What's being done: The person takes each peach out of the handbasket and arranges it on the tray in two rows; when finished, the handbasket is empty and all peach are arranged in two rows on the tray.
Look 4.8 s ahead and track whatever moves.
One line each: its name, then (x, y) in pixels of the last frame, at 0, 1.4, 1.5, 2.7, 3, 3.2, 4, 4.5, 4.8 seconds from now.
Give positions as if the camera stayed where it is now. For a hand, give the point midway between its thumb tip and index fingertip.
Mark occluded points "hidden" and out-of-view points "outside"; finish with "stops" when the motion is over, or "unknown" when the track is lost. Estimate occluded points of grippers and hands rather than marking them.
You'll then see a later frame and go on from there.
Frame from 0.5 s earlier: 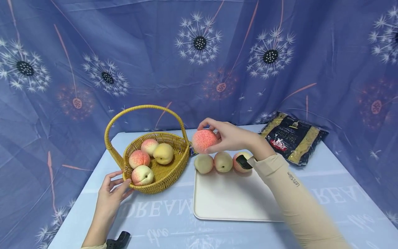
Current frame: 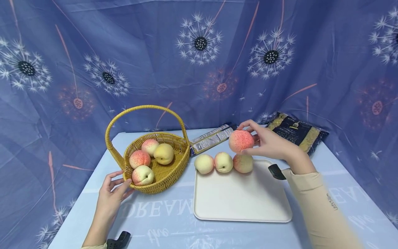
pink-red peach: (241, 141) (264, 163) stops
right hand: (241, 142) (265, 164) (264, 164) (263, 163) (263, 157) (256, 150) (194, 146) (166, 144) (160, 137)

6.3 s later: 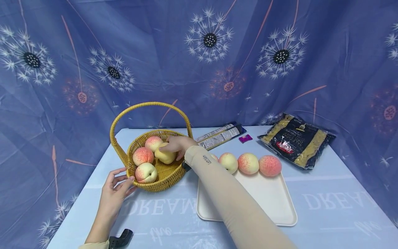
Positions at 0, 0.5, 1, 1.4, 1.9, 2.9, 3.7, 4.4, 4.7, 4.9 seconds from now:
yellow peach with red blush: (165, 154) (164, 153) (164, 151) (164, 147) (169, 145) (196, 167) (209, 186) (209, 189) stops
right hand: (161, 148) (160, 150) (158, 146) (157, 143) (164, 141) (192, 167) (205, 188) (205, 194) stops

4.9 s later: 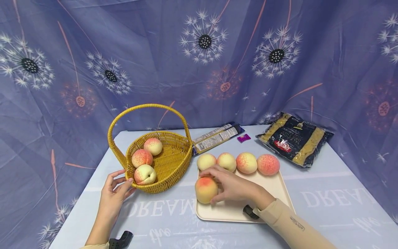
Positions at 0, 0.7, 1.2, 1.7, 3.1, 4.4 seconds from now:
right hand: (205, 192) (206, 191) (198, 181) (166, 168) (140, 167) (142, 173)

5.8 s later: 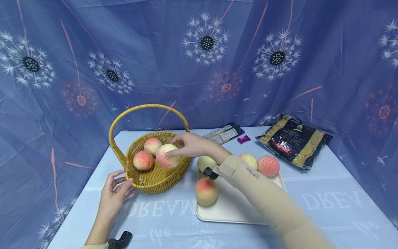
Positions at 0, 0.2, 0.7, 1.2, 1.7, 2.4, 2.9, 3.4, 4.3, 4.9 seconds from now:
cream and pink speckled peach: (167, 156) (176, 156) (196, 157) (215, 164) (226, 175) (230, 186) stops
right hand: (167, 151) (175, 153) (196, 155) (218, 162) (228, 175) (233, 187) (231, 188) (233, 191) stops

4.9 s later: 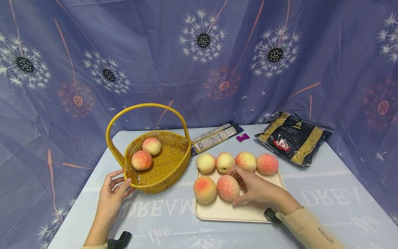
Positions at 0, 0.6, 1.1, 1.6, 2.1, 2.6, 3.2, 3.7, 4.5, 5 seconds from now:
right hand: (230, 191) (230, 191) (232, 187) (231, 188) (229, 167) (198, 153) (160, 150) (138, 151) (134, 160) (137, 167)

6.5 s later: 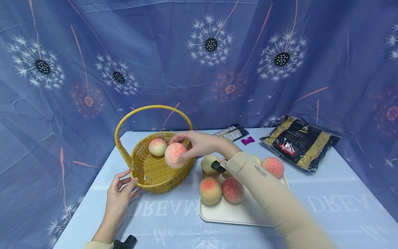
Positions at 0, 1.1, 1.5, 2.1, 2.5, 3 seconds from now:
red speckled peach: (176, 155) (246, 165) (260, 177) (261, 189) (258, 191) (257, 191)
right hand: (173, 153) (246, 164) (261, 175) (261, 188) (257, 190) (256, 190)

